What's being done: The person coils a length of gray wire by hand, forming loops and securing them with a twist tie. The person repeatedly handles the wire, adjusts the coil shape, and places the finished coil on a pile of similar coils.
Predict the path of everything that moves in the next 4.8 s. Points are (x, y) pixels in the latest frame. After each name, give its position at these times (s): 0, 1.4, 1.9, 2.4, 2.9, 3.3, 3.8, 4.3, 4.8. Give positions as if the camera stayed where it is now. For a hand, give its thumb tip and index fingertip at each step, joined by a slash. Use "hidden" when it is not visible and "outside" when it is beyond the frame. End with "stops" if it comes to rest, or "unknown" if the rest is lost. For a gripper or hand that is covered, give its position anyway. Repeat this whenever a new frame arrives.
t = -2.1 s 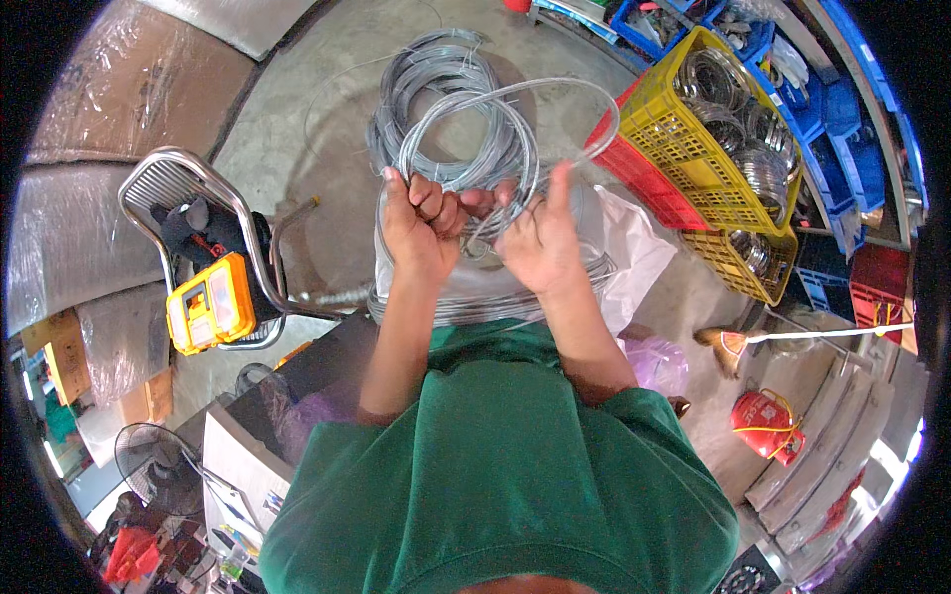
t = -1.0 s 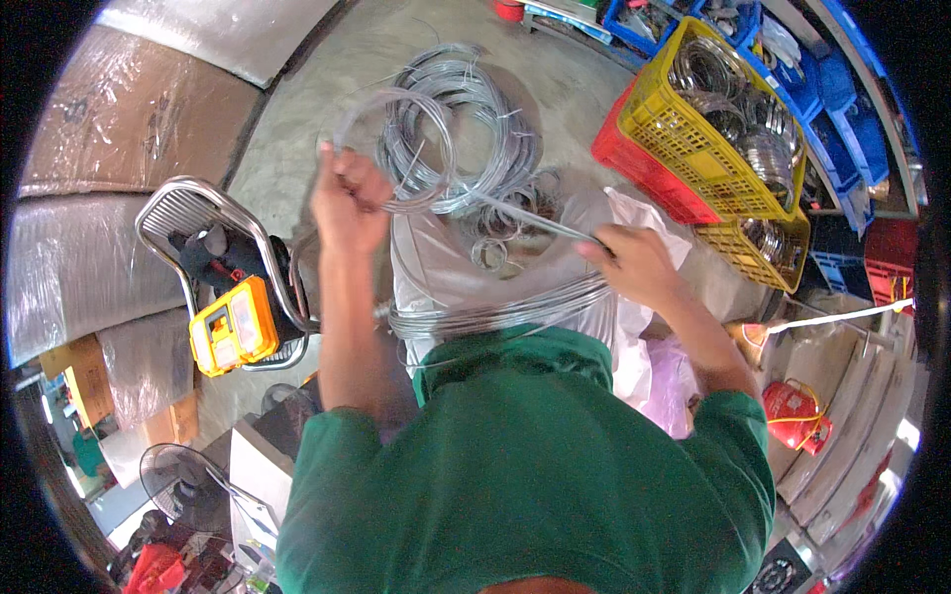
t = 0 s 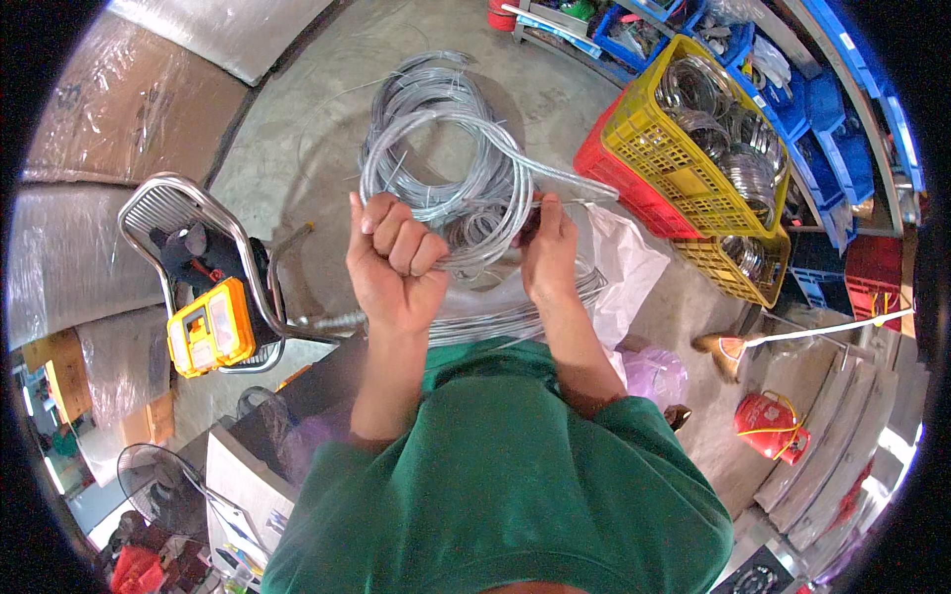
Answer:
gray wire length: (449, 187) (438, 170) (470, 139) (447, 159) (485, 246) (494, 283) (500, 316) (496, 338) (492, 353)
left hand: (348, 196)/(362, 230) (346, 154)/(371, 188) (383, 140)/(422, 172) (362, 137)/(382, 158) (448, 224)/(469, 264) (457, 248)/(482, 275) (500, 280)/(518, 314) (457, 288)/(473, 289) (478, 299)/(470, 317)
right hand: (544, 198)/(521, 203) (518, 238)/(517, 223) (462, 274)/(469, 287) (442, 364)/(456, 364) (475, 268)/(466, 314) (515, 276)/(526, 245) (509, 298)/(495, 272) (486, 306)/(493, 291) (494, 292)/(482, 305)

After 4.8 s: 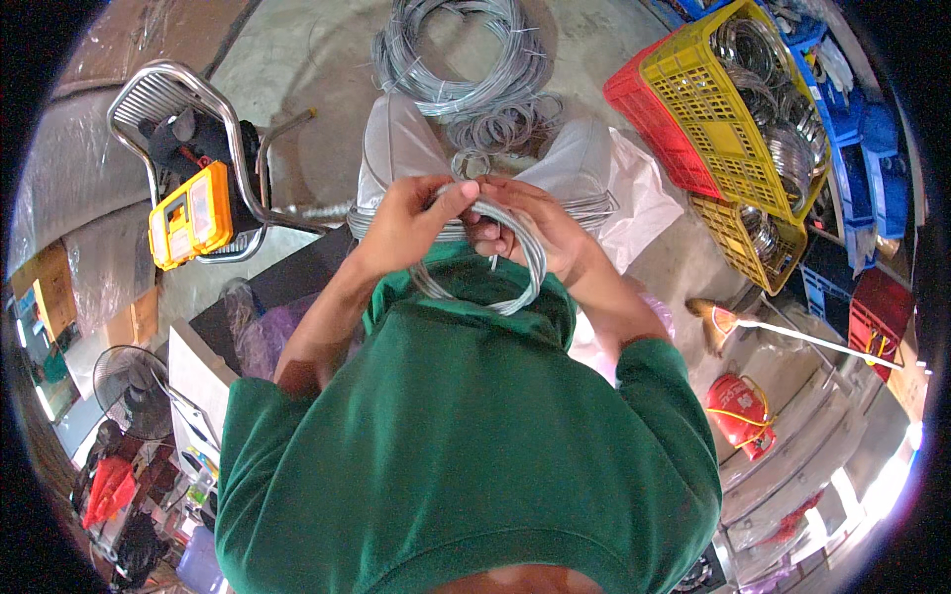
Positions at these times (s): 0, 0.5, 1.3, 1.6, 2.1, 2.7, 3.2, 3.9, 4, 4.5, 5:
gray wire length: (478, 255) (475, 252) (476, 273) (480, 263) (486, 264) (503, 259) (505, 268) (474, 290) (456, 293) (488, 224) (510, 212)
left hand: (473, 190)/(461, 211) (477, 198)/(452, 209) (484, 235)/(470, 253) (491, 208)/(485, 227) (499, 216)/(464, 229) (505, 203)/(488, 224) (468, 192)/(476, 226) (486, 246)/(459, 281) (480, 244)/(460, 293) (491, 196)/(485, 210) (491, 159)/(521, 192)
right hand: (493, 185)/(477, 198) (510, 204)/(482, 216) (521, 232)/(508, 240) (505, 231)/(495, 240) (535, 222)/(515, 238) (544, 224)/(552, 182) (549, 213)/(554, 199) (503, 283)/(542, 267) (491, 284)/(524, 267) (500, 216)/(517, 228) (513, 159)/(496, 168)

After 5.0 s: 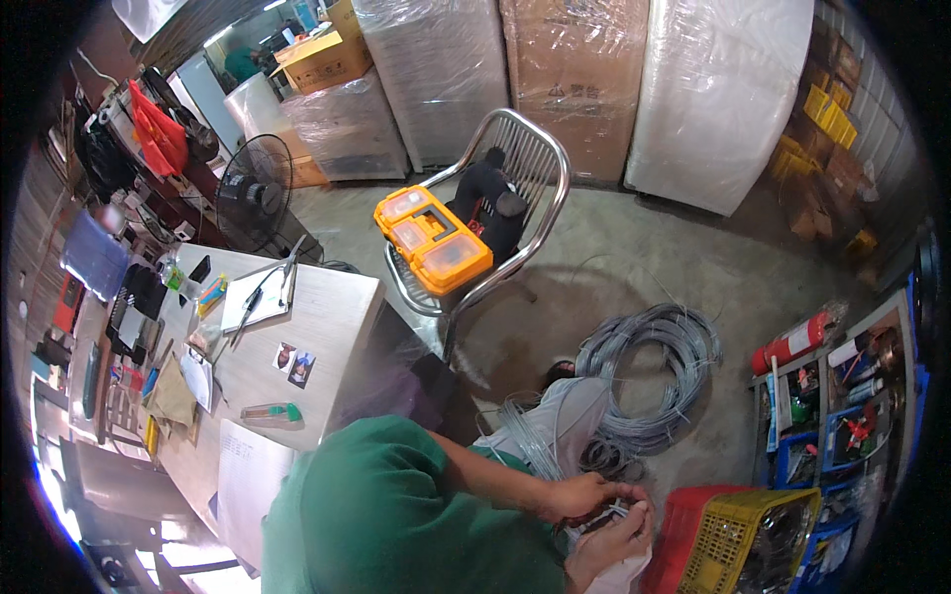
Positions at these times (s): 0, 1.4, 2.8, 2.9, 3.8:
gray wire length: (606, 520) (636, 510) hidden hidden hidden
left hand: (626, 489)/(613, 514) (656, 464)/(626, 486) (549, 487)/(549, 476) (552, 484)/(550, 474) (610, 466)/(614, 459)
right hand: (646, 504)/(632, 499) (703, 506)/(708, 496) (606, 502)/(613, 493) (581, 514)/(589, 505) (603, 494)/(604, 492)

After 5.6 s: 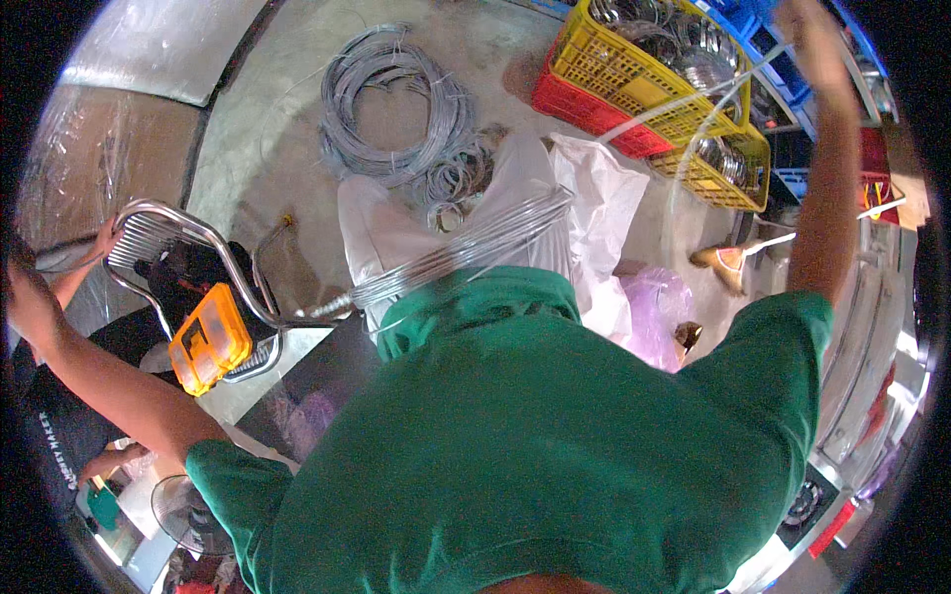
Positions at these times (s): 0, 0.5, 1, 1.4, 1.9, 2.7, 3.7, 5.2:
gray wire length: (713, 92) hidden (356, 143) (338, 80) (438, 175) (422, 196) (449, 230) (324, 84)
right hand: outside (816, 94)/(810, 76) (431, 106)/(419, 122) (349, 112)/(362, 160) (449, 194)/(436, 220) (451, 222)/(444, 229) (461, 222)/(455, 216) (407, 138)/(404, 129)

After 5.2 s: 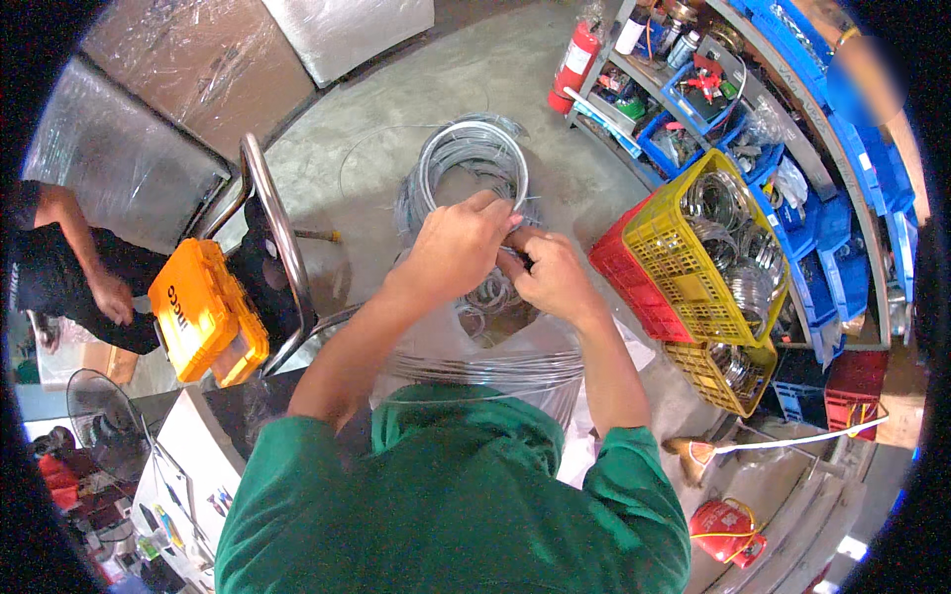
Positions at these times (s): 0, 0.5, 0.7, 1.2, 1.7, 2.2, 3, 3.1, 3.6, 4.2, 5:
gray wire length: (473, 172) (458, 191) (469, 223) (501, 252) (487, 257) (405, 169) (481, 173) (475, 181) (427, 232) (429, 262) (474, 293)
left hand: (514, 227)/(497, 228) (482, 243)/(465, 247) (496, 245)/(480, 272) (462, 197)/(435, 253) (500, 203)/(498, 258) (293, 133)/(290, 210) (491, 257)/(464, 242) (483, 269)/(459, 252) (444, 309)/(417, 290) (448, 346)/(417, 329) (450, 326)/(423, 329)
right hand: (508, 257)/(508, 248) (527, 242)/(531, 234) (525, 234)/(531, 219) (507, 204)/(514, 196) (495, 226)/(512, 229) (569, 194)/(555, 192) (434, 291)/(431, 275) (446, 294)/(449, 278) (492, 310)/(515, 298) (497, 334)/(508, 322) (555, 250)/(557, 241)

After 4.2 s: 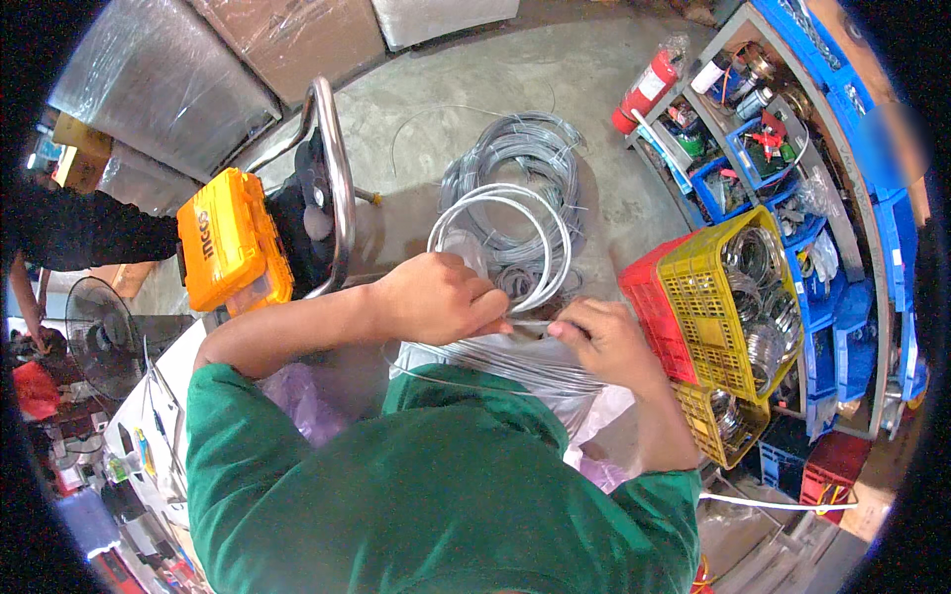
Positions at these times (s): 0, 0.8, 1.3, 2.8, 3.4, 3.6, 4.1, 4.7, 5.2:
gray wire length: (499, 249) (529, 289) (563, 107) (503, 251) (535, 259) (523, 232) (510, 220) (490, 162) (534, 189)
left hand: (499, 335)/(473, 311) (510, 316)/(476, 312) (392, 73)/(428, 171) (503, 303)/(472, 296) (470, 212)/(470, 265) (456, 192)/(466, 238) (454, 184)/(461, 224) (404, 143)/(409, 184) (448, 164)/(462, 210)
right hand: (548, 334)/(559, 325) (611, 266)/(614, 258) (546, 242)/(532, 242) (486, 345)/(494, 345) (596, 224)/(586, 229) (570, 245)/(555, 245) (539, 301)/(526, 286) (616, 289)/(612, 292) (596, 230)/(582, 224)

